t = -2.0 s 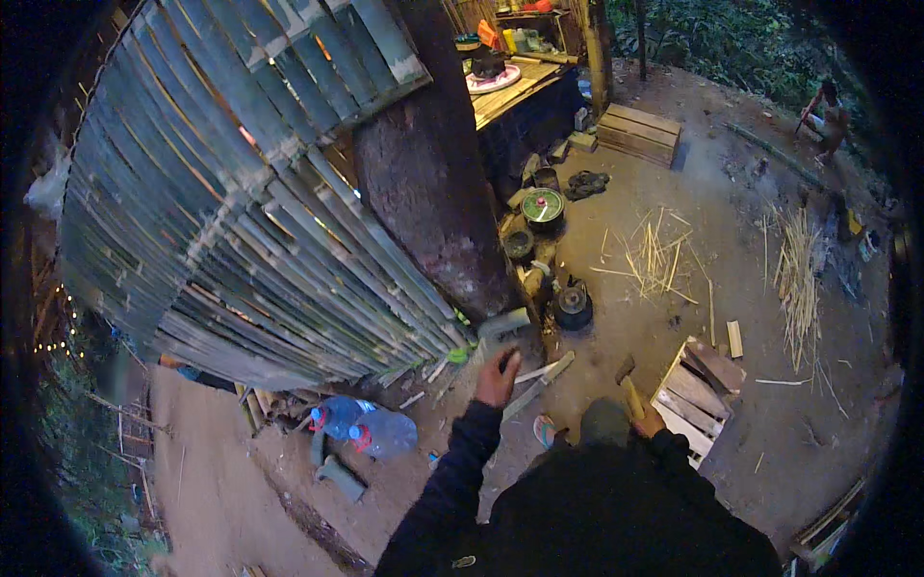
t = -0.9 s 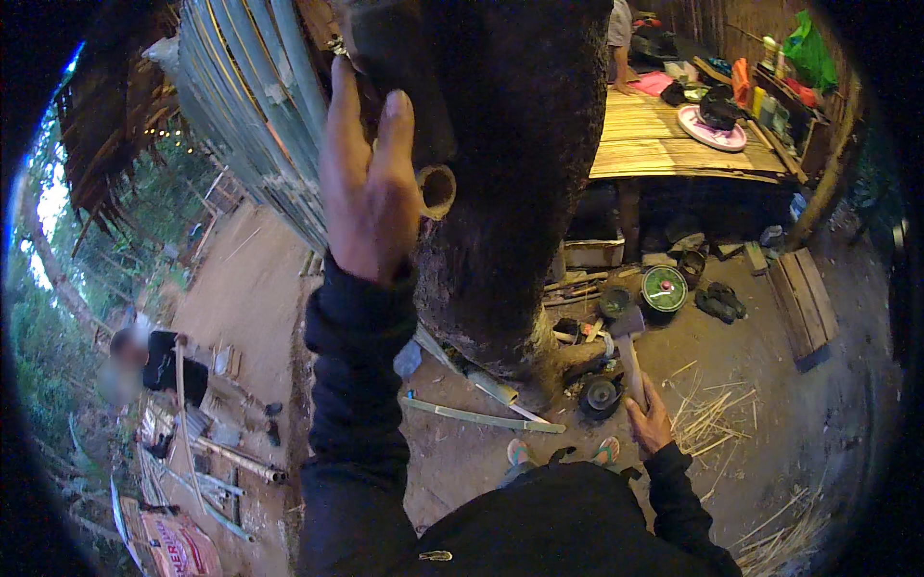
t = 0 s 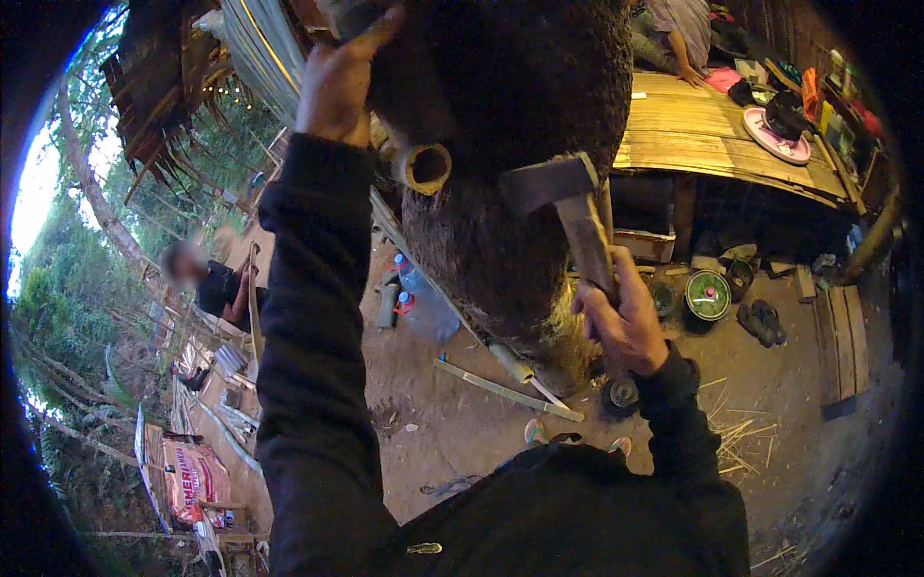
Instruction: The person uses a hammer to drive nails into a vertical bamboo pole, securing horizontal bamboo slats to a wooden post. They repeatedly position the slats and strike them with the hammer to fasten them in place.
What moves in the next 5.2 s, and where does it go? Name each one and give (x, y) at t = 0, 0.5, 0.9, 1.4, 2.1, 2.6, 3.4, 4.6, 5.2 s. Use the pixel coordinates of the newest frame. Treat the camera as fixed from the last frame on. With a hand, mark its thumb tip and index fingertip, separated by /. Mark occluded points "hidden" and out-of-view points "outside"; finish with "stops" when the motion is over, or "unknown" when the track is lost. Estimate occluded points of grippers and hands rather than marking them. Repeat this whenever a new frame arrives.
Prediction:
wooden-handled hatchet hammer: (582, 238) (530, 248) (524, 257) (513, 257) (488, 253) (478, 249) (471, 251) (519, 166) (533, 170)
left hand: (387, 19)/(389, 10) (391, 5)/outside (393, 17)/(374, 7) (377, 23)/(359, 15) (418, 15)/outside (420, 18)/(401, 3) (426, 26)/(403, 22) (418, 14)/(407, 14) (416, 14)/(392, 23)
right hand: (586, 280)/(589, 262) (522, 237)/(505, 224) (512, 235)/(502, 237) (499, 243)/(488, 244) (465, 239)/(464, 236) (458, 246)/(456, 253) (447, 252)/(453, 258) (517, 191)/(537, 146) (520, 189)/(543, 149)

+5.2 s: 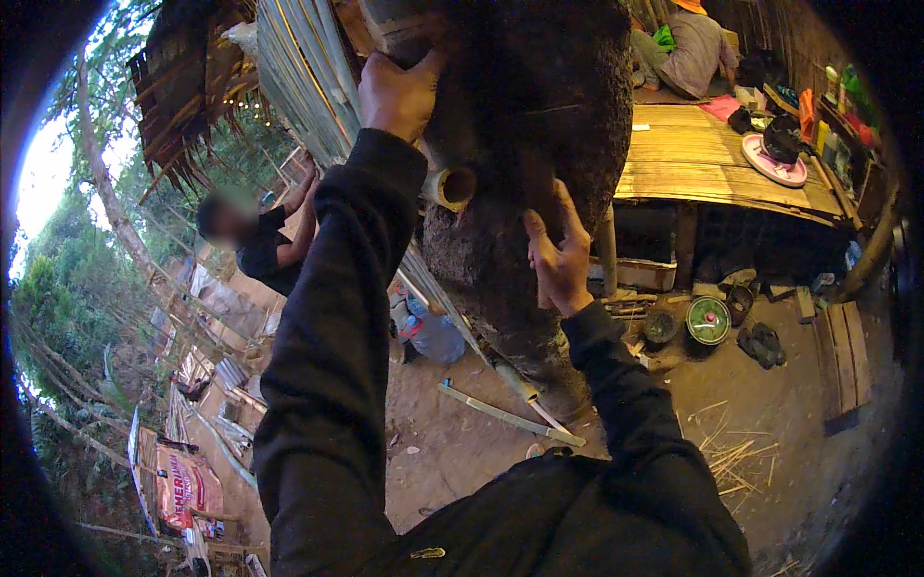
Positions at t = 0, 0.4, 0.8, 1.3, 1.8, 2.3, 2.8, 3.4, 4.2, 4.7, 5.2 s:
wooden-handled hatchet hammer: (540, 195) (529, 205) (546, 195) (545, 194) (544, 188) (541, 186) (594, 23) outside (581, 284) (542, 213) (535, 192)
left hand: (440, 50)/(417, 56) (439, 50)/(426, 54) (442, 47)/(437, 46) (436, 53)/(434, 49) (435, 48)/(431, 40) (422, 51)/(421, 51) (479, 109)/(437, 103) (478, 104)/(445, 100) (444, 35)/(434, 22) (430, 47)/(416, 40) (435, 38)/(416, 14)
right hand: (528, 212)/(550, 175) (529, 224)/(542, 192) (529, 221)/(542, 195) (529, 221)/(543, 190) (533, 212)/(550, 177) (529, 209)/(549, 175) (575, 63)/(603, 21) unknown

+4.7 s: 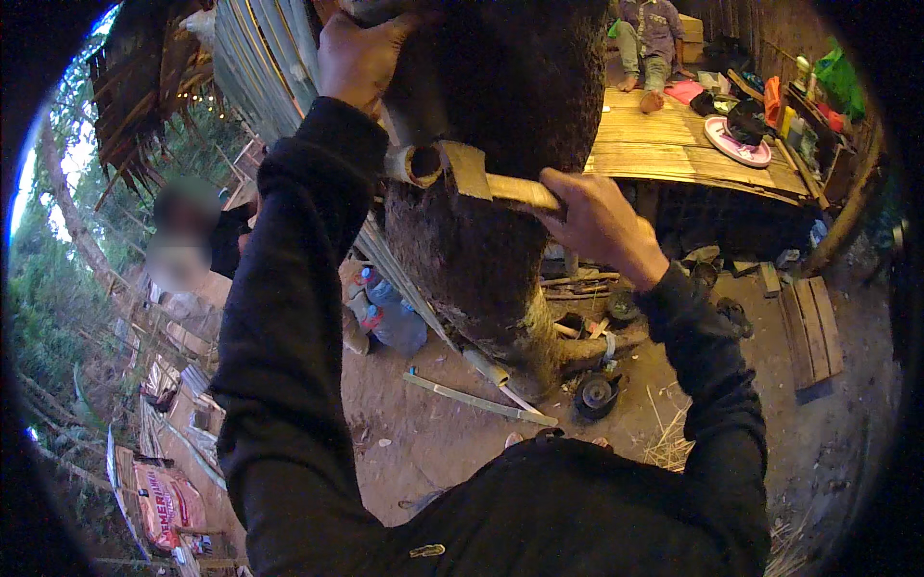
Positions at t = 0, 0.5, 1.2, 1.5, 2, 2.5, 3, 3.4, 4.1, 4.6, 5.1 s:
wooden-handled hatchet hammer: (517, 190) (510, 168) (505, 142) (493, 136) (501, 139) (499, 141) (485, 154) (531, 213) (544, 11) outside hidden
left hand: (405, 20)/(389, 13) (414, 8)/outside (513, 65)/(500, 47) (520, 74)/(509, 56) (512, 72)/(501, 54) (508, 65)/(499, 47) (476, 65)/(467, 47) (406, 37)/(391, 17) (447, 92)/(423, 80) (457, 84)/(431, 75) (456, 64)/(438, 41)
right hand: (538, 216)/(552, 196) (546, 180)/(548, 159) (516, 159)/(523, 153) (503, 146)/(508, 138) (508, 157)/(516, 151) (502, 145)/(504, 140) (499, 174)/(508, 168) (542, 236)/(552, 218) (539, 45)/(542, 8) (556, 5)/outside unknown

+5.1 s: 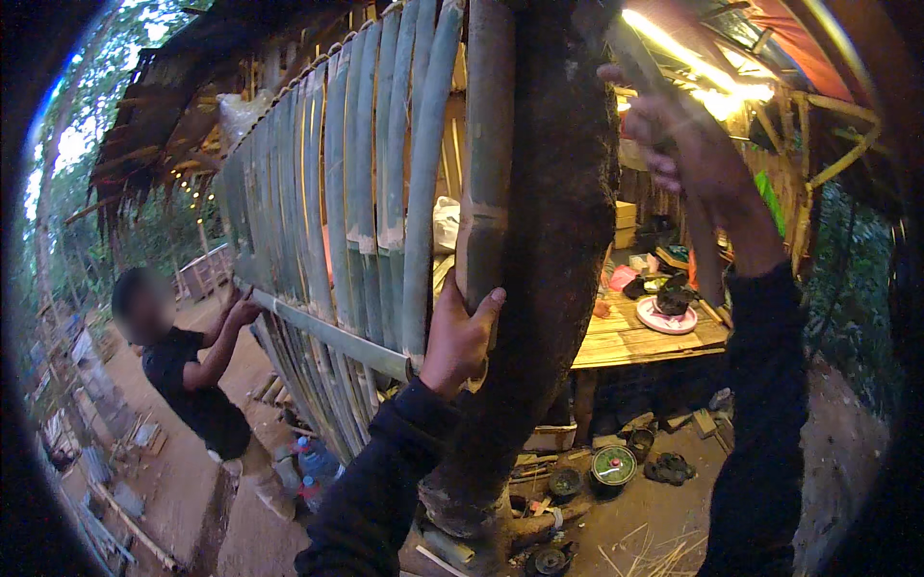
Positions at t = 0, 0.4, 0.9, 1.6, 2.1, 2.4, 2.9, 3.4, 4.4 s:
wooden-handled hatchet hammer: (668, 130) (691, 95) (670, 24) hidden hidden hidden hidden (607, 3) outside
left hand: (503, 289)/(483, 261) (507, 294)/(492, 264) (513, 301)/(498, 264) (499, 301)/(484, 274) (495, 305)/(476, 281) (491, 309)/(474, 277) (490, 311)/(474, 284) (492, 304)/(474, 272) (513, 306)/(490, 263)
right hand: (628, 87)/(604, 87) (585, 14)/outside outside outside outside outside outside outside outside

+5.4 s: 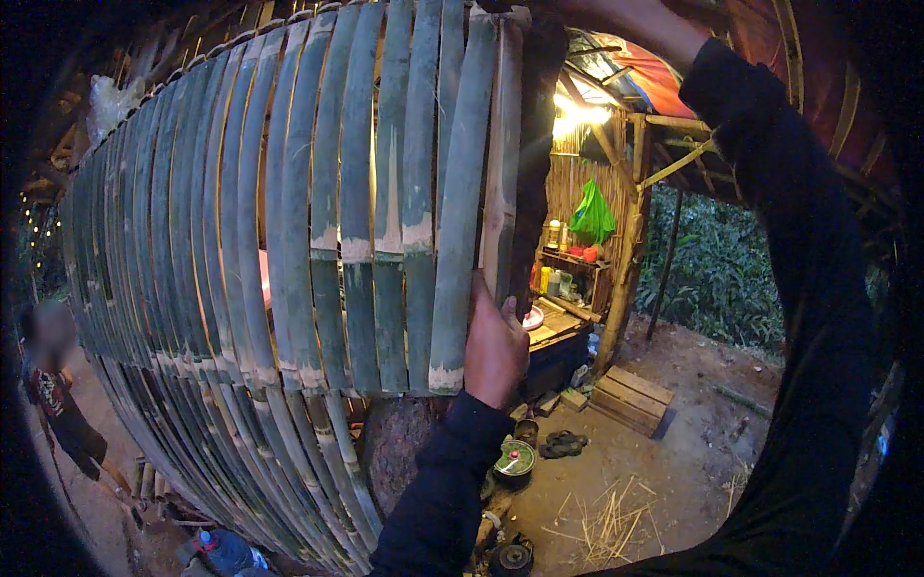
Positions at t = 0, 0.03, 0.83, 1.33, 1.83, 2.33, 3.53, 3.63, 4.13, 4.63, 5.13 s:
wooden-handled hatchet hammer: (537, 9) (537, 7) (535, 10) (543, 15) (689, 228) (554, 393) (472, 405) (470, 401) (468, 398) (514, 420) (534, 355)
left hand: (507, 302)/(471, 267) (508, 302)/(472, 267) (511, 299)/(470, 271) (512, 299)/(475, 270) (501, 291)/(458, 253) (523, 161)/(484, 129) (448, 166)/(415, 156) (450, 161)/(417, 154) (469, 160)/(450, 166) (469, 161)/(450, 163) (477, 169)/(453, 160)
right hand: outside outside outside (543, 8)/(523, 1) (683, 217)/(670, 185) (558, 411)/(552, 396) (477, 420)/(479, 399) (480, 416)/(480, 395) (477, 410)/(475, 388) (519, 434)/(511, 424) (537, 368)/(528, 345)

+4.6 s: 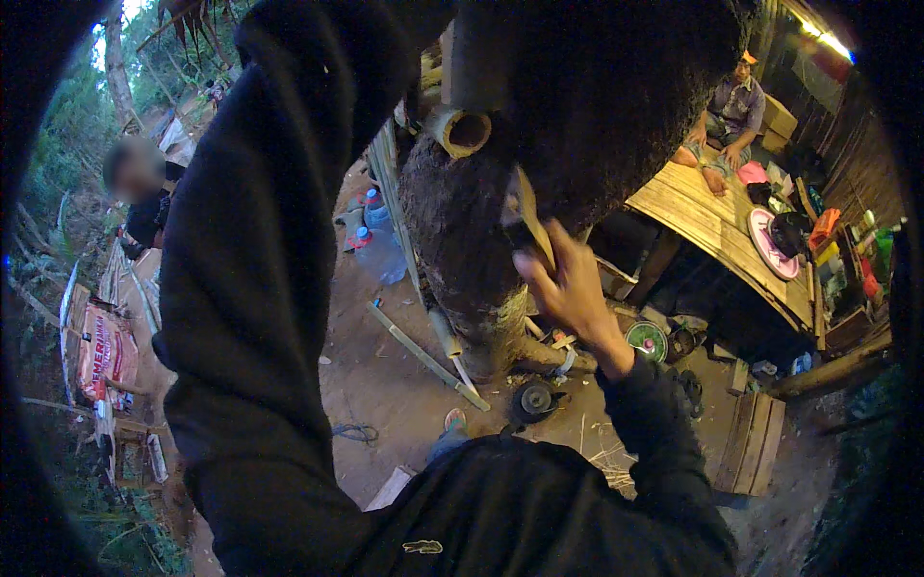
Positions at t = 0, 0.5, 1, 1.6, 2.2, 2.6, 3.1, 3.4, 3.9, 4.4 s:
wooden-handled hatchet hammer: (537, 238) (562, 165) (532, 130) (524, 123) (556, 126) (565, 125) (597, 357) (632, 296) (605, 236) (657, 57)
left hand: outside outside outside outside outside outside outside (427, 52)/(397, 26) (462, 70)/(430, 36) (467, 91)/(445, 40)
right hand: (517, 251)/(538, 241) (569, 191)/(546, 139) (573, 143)/(503, 85) (554, 136)/(487, 83) (530, 124)/(478, 73) (545, 119)/(497, 73) (577, 349)/(592, 340) (606, 287)/(622, 272) (575, 215)/(596, 193) (618, 5)/(639, 17)

